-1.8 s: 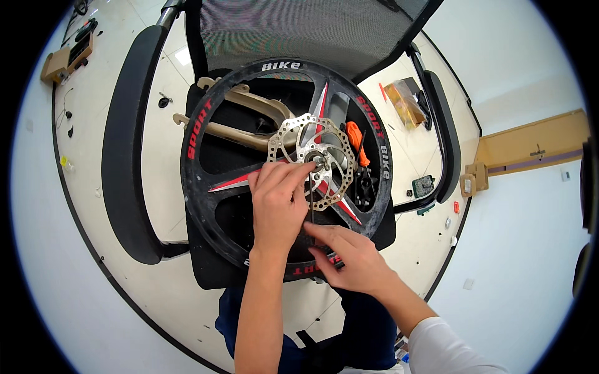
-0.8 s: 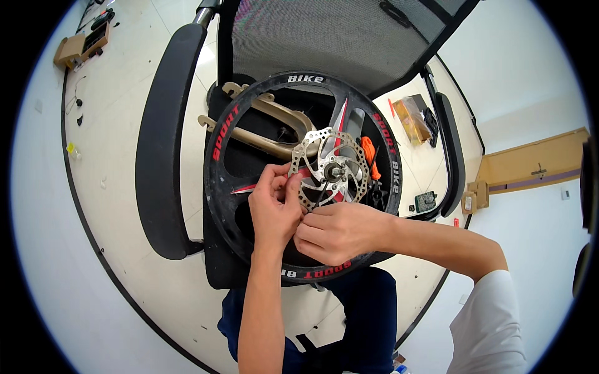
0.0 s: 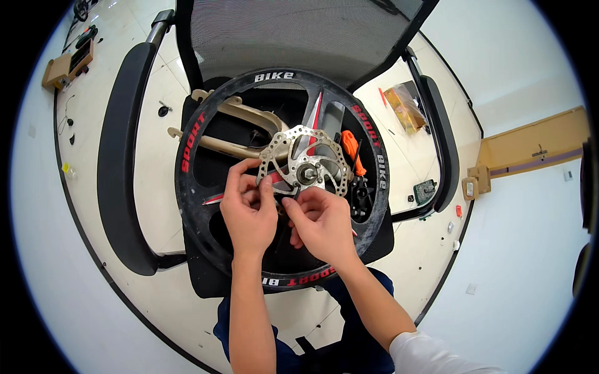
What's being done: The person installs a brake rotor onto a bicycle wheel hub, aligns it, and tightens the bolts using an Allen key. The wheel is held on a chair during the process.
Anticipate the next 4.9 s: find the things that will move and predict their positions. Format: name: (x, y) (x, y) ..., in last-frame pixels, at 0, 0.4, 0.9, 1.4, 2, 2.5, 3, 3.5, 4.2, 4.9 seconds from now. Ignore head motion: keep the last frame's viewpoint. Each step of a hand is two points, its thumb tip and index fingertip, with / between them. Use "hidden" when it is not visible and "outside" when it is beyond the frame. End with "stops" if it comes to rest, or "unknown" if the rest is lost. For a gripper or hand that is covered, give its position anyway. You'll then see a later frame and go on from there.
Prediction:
black Allen key: (296, 194) (351, 158) (317, 162) (316, 147) hidden hidden hidden hidden hidden (334, 178)
left hand: (268, 178)/(258, 163) (268, 179)/(259, 164) (269, 179)/(257, 163) (272, 179)/(266, 162) (283, 171)/(274, 150) (285, 168)/(280, 148) (287, 162)/(284, 146) (298, 157)/(294, 149) (292, 168)/(287, 149) (273, 176)/(266, 155)
right hand: (284, 209)/(293, 209) (355, 164)/(352, 171) (332, 173)/(330, 165) (333, 159)/(331, 154) (349, 160)/(344, 147) (348, 146)/(356, 141) (354, 145)/(351, 132) (365, 127)/(359, 123) (366, 151)/(357, 142) (343, 182)/(340, 175)

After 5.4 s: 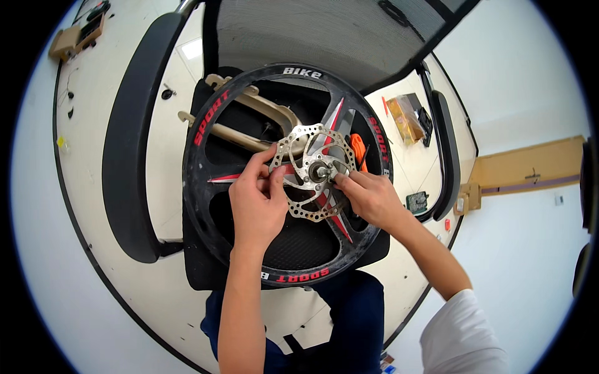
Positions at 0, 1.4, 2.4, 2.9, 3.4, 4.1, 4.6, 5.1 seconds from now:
black Allen key: (332, 181) (314, 135) (321, 160) (312, 163) (332, 199) (343, 118) (299, 179) (380, 174)
left hand: (281, 171)/(276, 150) (272, 169)/(269, 148) (310, 138)/(311, 133) (298, 150)/(297, 146) (336, 222)/(327, 212) (342, 138)/(342, 125) (285, 179)/(274, 180) (376, 174)/(375, 168)
right hand: (345, 188)/(338, 178) (321, 181)/(324, 168) (318, 179)/(323, 167) (312, 176)/(320, 167) (346, 199)/(345, 187) (383, 163)/(375, 156) (371, 165)/(364, 160) (385, 167)/(378, 158)

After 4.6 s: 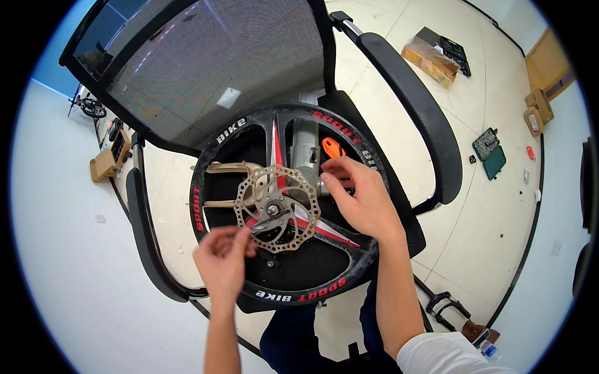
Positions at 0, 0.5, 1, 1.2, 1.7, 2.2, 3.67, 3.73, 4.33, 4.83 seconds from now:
black Allen key: (265, 221) (330, 186) (311, 181) (309, 185) (300, 197) (277, 216) (276, 209) (276, 208) (277, 210) (272, 195)
left hand: (247, 229)/(244, 231) (316, 193)/(316, 185) (278, 224)/(278, 212) (282, 216)/(284, 209) (273, 235)/(267, 225) (282, 230)/(276, 221) (284, 226)/(276, 217) (286, 226)/(278, 220) (289, 232)/(284, 226) (290, 226)/(282, 226)
right hand: (326, 176)/(327, 170) (333, 174)/(330, 165) (329, 183)/(328, 177) (324, 182)/(325, 178) (288, 206)/(292, 198) (284, 211)/(283, 203) (264, 217)/(275, 195) (265, 216)/(275, 191) (260, 207)/(262, 226) (255, 202)/(263, 221)

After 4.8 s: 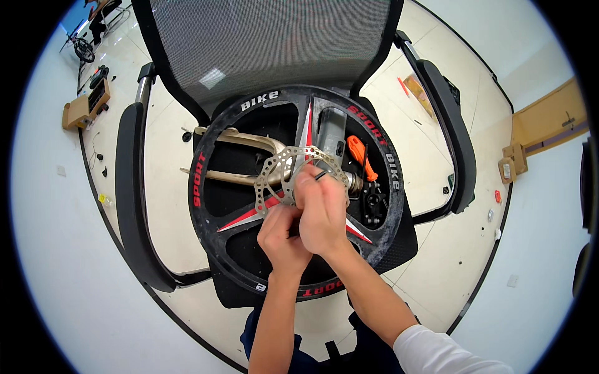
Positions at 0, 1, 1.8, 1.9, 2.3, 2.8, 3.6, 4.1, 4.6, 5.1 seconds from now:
black Allen key: (320, 175) (322, 195) (318, 200) (317, 201) (316, 198) (315, 198) hidden hidden hidden hidden
left hand: (308, 214)/(301, 212) (306, 243)/(303, 246) (282, 216)/(285, 221) (281, 215)/(285, 220) (280, 213)/(285, 212) (282, 214)/(287, 212) (285, 215)/(287, 215) (288, 214)/(290, 214) (288, 213)/(292, 216) (285, 219)/(296, 215)
right hand: (300, 178)/(301, 202) (333, 212)/(329, 199) (334, 208)/(321, 199) (332, 207)/(322, 199) (327, 207)/(323, 201) (323, 205)/(326, 197) (302, 202)/(307, 198) (310, 199)/(316, 195) (308, 194)/(317, 196) (309, 196)/(320, 200)

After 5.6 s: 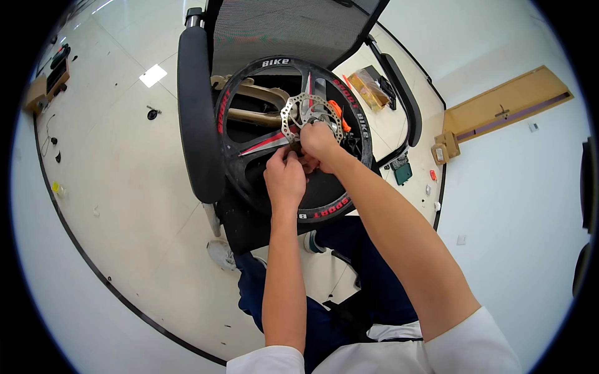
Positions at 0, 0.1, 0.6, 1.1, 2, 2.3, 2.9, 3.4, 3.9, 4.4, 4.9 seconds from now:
black Allen key: hidden hidden hidden (327, 127) (313, 124) (313, 123) (334, 78) (332, 107) (344, 113) (335, 107) (335, 107)
left hand: (291, 149)/(300, 149) (292, 149)/(299, 150) (292, 148)/(293, 152) (287, 150)/(289, 156) (288, 149)/(293, 154) (291, 150)/(296, 158) (284, 151)/(287, 159) (271, 142)/(266, 147) (304, 141)/(301, 133) (305, 135)/(302, 124) (316, 130)/(315, 119)
right hand: (302, 130)/(298, 143) (302, 131)/(302, 147) (310, 151)/(315, 152) (332, 125)/(331, 127) (326, 133)/(322, 123) (326, 131)/(324, 122) (345, 86)/(342, 89) (337, 110)/(327, 118) (344, 102)/(332, 109) (343, 99)/(332, 98) (341, 101)/(332, 99)

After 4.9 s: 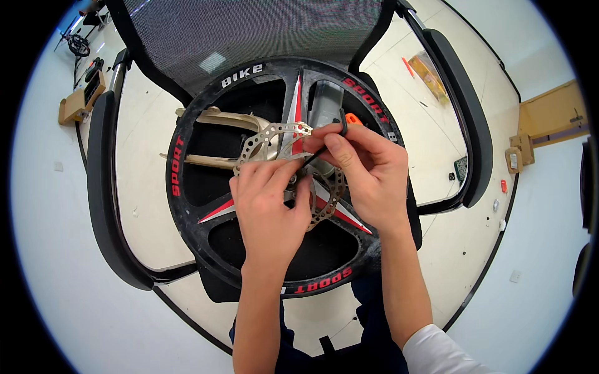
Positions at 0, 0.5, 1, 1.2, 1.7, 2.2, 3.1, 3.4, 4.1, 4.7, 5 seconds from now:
black Allen key: (319, 151) (319, 151) (313, 150) (335, 126) (286, 125) (309, 133) (320, 132) (314, 136) (359, 124) (391, 120) (367, 124)
left hand: (304, 179)/(299, 163) (299, 183)/(297, 157) (301, 183)/(295, 157) (310, 180)/(307, 156) (293, 161)/(295, 144) (294, 160)/(292, 146) (302, 158)/(299, 142) (302, 161)/(298, 146) (297, 169)/(289, 162) stops
right hand: (329, 140)/(316, 134) (333, 155)/(330, 146) (327, 155)/(331, 147) (343, 133)/(343, 122) (300, 132)/(297, 122) (304, 149)/(305, 131) (314, 149)/(308, 124) (307, 147)/(310, 113) (355, 129)/(352, 109) (387, 125)/(382, 108) (363, 129)/(360, 117)

